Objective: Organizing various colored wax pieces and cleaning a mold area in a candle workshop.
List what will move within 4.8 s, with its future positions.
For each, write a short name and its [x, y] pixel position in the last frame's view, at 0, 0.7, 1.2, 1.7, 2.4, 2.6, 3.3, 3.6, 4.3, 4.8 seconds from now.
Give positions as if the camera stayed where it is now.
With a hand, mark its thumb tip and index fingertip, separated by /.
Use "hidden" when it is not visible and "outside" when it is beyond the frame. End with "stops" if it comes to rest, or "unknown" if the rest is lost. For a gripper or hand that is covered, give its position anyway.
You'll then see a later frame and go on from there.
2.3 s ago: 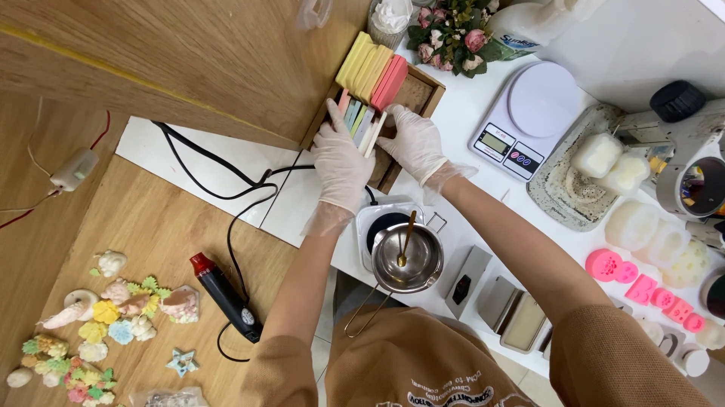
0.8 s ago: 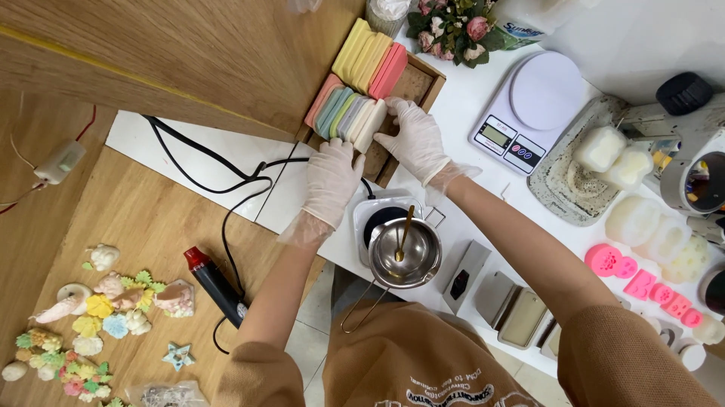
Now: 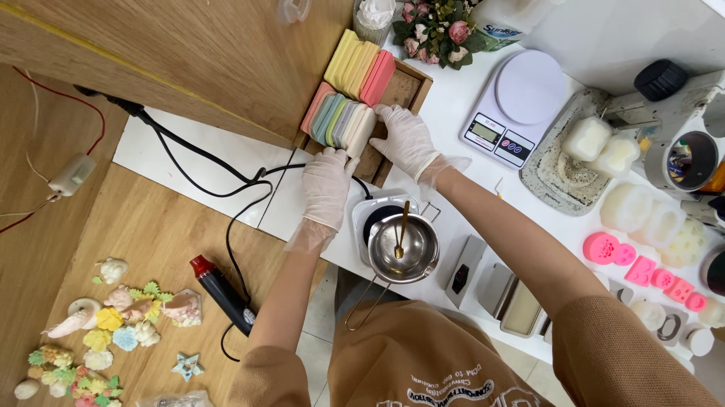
gray rectangular mold filled with wax: [522, 310] [522, 310] [522, 310] [522, 310] [522, 310] [519, 304] [515, 304] [515, 304] [514, 302] [510, 300]
left hand: [358, 160]/[340, 159] [327, 194]/[316, 192] [323, 227]/[307, 219] [459, 321]/[440, 302] [460, 316]/[467, 308] [465, 314]/[482, 309] [465, 309]/[487, 307] [463, 306]/[485, 305] [462, 306]/[480, 305] [454, 306]/[470, 301]
right hand: [373, 142]/[377, 108] [509, 170]/[517, 137] outside outside [537, 271]/[525, 266] [530, 274]/[520, 268] [525, 274]/[518, 269] [524, 275]/[517, 268] [523, 275]/[514, 269] [521, 272]/[511, 266]

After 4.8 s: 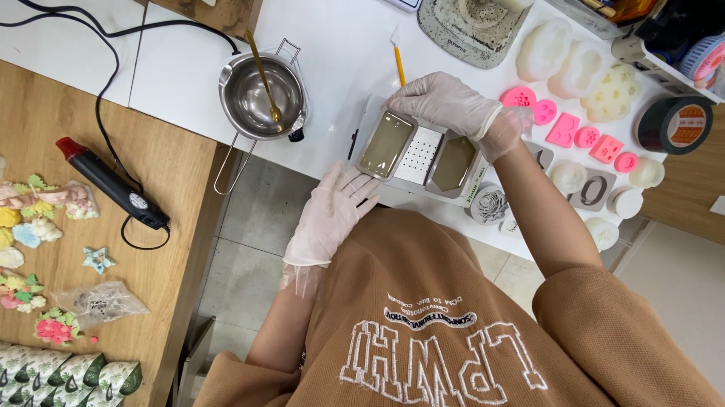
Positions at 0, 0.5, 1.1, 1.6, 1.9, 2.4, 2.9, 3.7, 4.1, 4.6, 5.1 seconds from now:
left hand: [334, 164]/[365, 166] [338, 166]/[357, 162] [349, 164]/[377, 162] [350, 161]/[378, 162] [352, 160]/[377, 164] [352, 157]/[376, 162] [350, 157]/[373, 164] [359, 162]/[373, 167] stops

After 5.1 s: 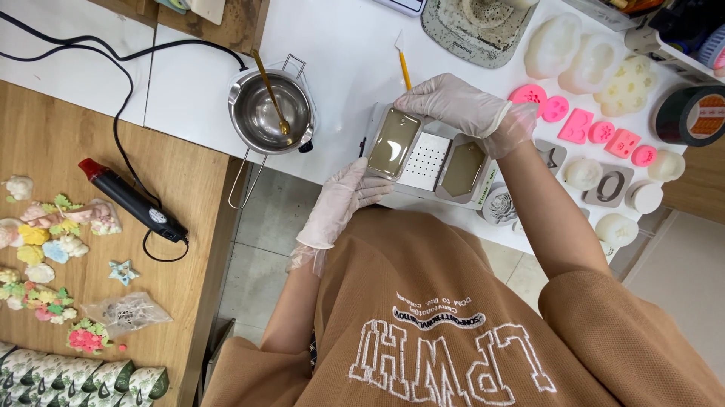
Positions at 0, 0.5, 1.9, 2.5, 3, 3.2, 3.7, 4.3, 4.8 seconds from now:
gray rectangular mold filled with wax: [394, 144] [394, 144] [401, 147] [401, 144] [419, 149] stops
small spatula with yellow handle: [404, 68] [404, 68] [404, 68] [404, 68] [404, 68] [410, 87] [400, 73] [245, 372] [119, 397]
left hand: [359, 161]/[378, 165] [361, 160]/[379, 167] [369, 169]/[379, 163] [362, 167]/[376, 158] [227, 203]/[311, 159] [201, 246]/[345, 198] [244, 348]/[299, 184] outside/[104, 11] outside/[100, 16]
right hand: [397, 107]/[398, 111] [397, 107]/[398, 112] [408, 115]/[406, 112] [408, 115]/[405, 112] [428, 67]/[424, 64] [407, 82]/[421, 68] [394, 63]/[405, 49] [326, 299]/[295, 287] [247, 320]/[185, 321]

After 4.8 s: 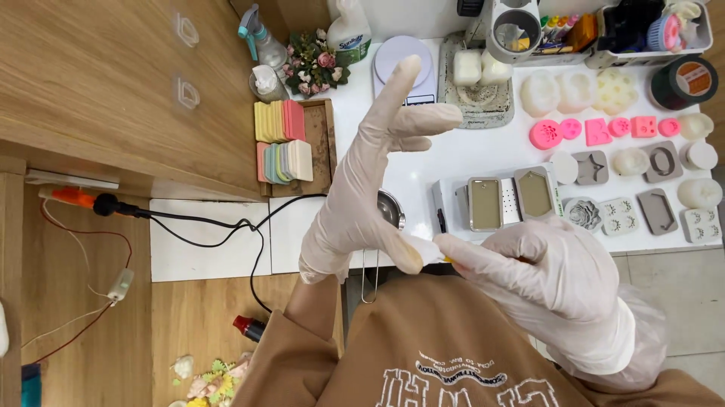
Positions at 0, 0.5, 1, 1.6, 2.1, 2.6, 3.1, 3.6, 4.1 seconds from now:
gray rectangular mold filled with wax: [484, 203] [484, 203] [484, 203] [484, 203] [484, 203] [487, 191] [487, 192] [492, 189] [494, 189]
small spatula with yellow handle: [446, 258] [498, 222] [527, 192] [666, 133] [588, 224] [600, 214] [595, 206] [582, 201] [566, 187]
left hand: [411, 286]/[399, 75] [480, 231]/[420, 40] [508, 192]/[414, 38] [465, 163]/[441, 127] [522, 223]/[473, 170] [524, 216]/[479, 165] [524, 218]/[477, 165] [529, 213]/[481, 164] [531, 215]/[480, 166]
right hand: [465, 267]/[443, 243] [512, 228]/[506, 203] [530, 210]/[529, 175] [668, 149]/[671, 122] [592, 234]/[591, 220] [604, 224]/[600, 211] [600, 215]/[596, 202] [591, 208]/[580, 193] [582, 194]/[569, 181]

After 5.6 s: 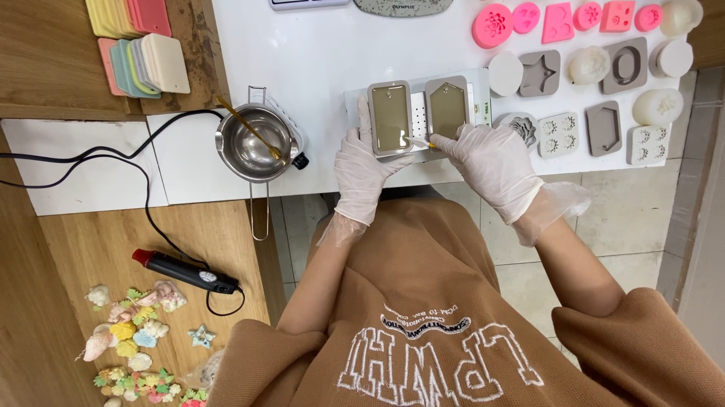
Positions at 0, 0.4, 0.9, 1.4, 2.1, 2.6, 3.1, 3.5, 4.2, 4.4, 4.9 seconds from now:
small spatula with yellow handle: [431, 145] [426, 148] [423, 131] [332, 188] [259, 177] [279, 190] [286, 176] [328, 187] [430, 156] [426, 148] [415, 144]
left hand: [416, 161]/[357, 98] [419, 161]/[357, 98] [408, 189]/[340, 121] [232, 210]/[205, 195] [254, 192]/[282, 208] [251, 193]/[280, 211] [250, 194]/[279, 210] [253, 192]/[286, 205] [337, 183]/[311, 145] [378, 181]/[349, 138] [387, 185]/[355, 136]
right hand: [455, 152]/[434, 134] [451, 158]/[427, 142] [436, 139]/[423, 125] [335, 181]/[315, 191] [290, 190]/[253, 165] [294, 200]/[268, 183] [311, 192]/[287, 164] [338, 196]/[331, 176] [438, 175]/[430, 141] [438, 166]/[428, 137] [446, 162]/[419, 130]

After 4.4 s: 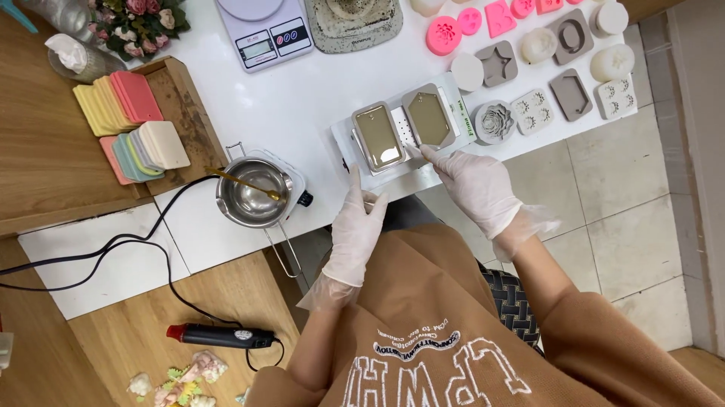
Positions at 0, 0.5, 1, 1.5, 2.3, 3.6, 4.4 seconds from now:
small spatula with yellow handle: [424, 156] [412, 155] [408, 158] [403, 161] [413, 138] [268, 223] [287, 237]
left hand: [386, 197]/[350, 165] [395, 199]/[355, 162] [396, 199]/[354, 160] [398, 199]/[357, 162] [400, 203]/[357, 167] [259, 250]/[291, 260] [256, 247]/[289, 257]
right hand: [438, 169]/[423, 146] [444, 164]/[412, 142] [439, 169]/[409, 150] [428, 174]/[405, 150] [422, 150]/[410, 132] [296, 232]/[265, 218] [293, 243]/[270, 229]

